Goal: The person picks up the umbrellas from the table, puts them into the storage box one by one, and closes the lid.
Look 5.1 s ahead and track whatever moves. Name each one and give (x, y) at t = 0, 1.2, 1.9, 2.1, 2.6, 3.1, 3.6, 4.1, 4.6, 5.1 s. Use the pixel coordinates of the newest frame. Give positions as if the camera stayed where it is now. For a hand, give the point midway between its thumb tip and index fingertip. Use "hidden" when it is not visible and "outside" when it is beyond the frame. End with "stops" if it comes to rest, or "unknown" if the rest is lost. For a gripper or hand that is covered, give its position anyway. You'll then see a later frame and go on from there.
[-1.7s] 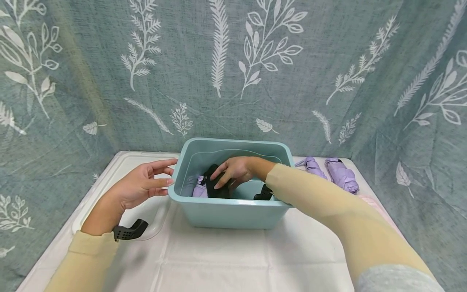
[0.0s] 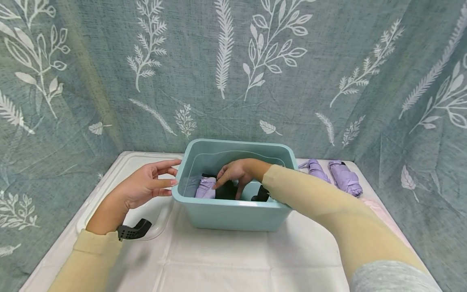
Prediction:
right hand: (207, 185) (207, 176) (224, 153) (232, 151) (262, 152) (294, 159) (311, 178) (335, 191) (358, 195) (360, 196)

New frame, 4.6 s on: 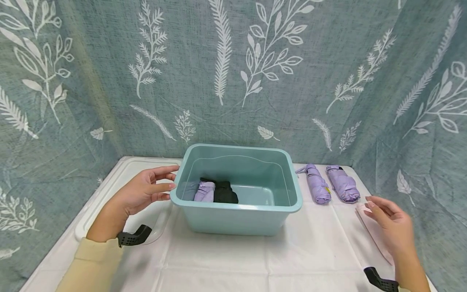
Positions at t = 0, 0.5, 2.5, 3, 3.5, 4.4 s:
pink folded umbrella: (374, 231) (374, 231) (377, 231) (375, 230) (374, 231) (363, 222)
right hand: (355, 199) (357, 199) (352, 219) (351, 218) (350, 219) (342, 211)

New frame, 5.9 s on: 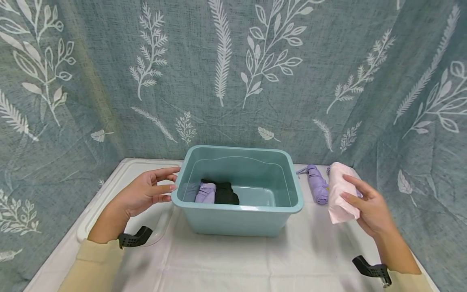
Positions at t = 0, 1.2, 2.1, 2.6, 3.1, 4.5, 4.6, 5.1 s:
pink folded umbrella: (343, 192) (310, 177) (286, 167) (273, 160) (261, 159) (243, 173) (242, 174) (237, 183)
right hand: (329, 184) (297, 170) (273, 159) (260, 151) (247, 150) (226, 164) (225, 165) (220, 175)

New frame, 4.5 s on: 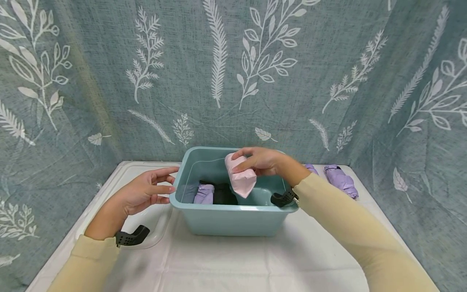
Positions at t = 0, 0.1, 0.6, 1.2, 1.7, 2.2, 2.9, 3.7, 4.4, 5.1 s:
pink folded umbrella: (241, 174) (239, 174) (235, 184) (232, 190) (233, 191) (232, 193) (240, 196) stops
right hand: (223, 165) (222, 166) (218, 175) (216, 185) (216, 188) (217, 191) (220, 184) (219, 182) (216, 184) (220, 172)

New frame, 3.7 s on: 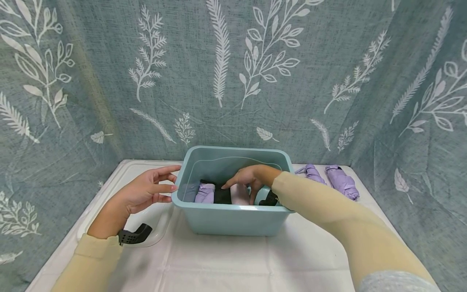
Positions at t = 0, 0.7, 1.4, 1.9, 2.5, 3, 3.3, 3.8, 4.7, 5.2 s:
right hand: (220, 181) (218, 184) (222, 171) (228, 164) (244, 155) (261, 152) (270, 152) (291, 159) (321, 166) (330, 168)

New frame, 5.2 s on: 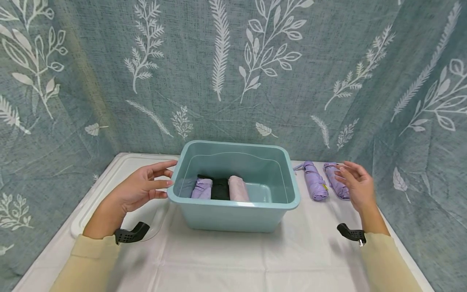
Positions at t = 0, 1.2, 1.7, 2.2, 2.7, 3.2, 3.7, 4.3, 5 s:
right hand: (329, 165) (330, 168) (326, 173) (324, 175) (323, 177) (321, 177) (320, 176) (319, 179) (323, 177)

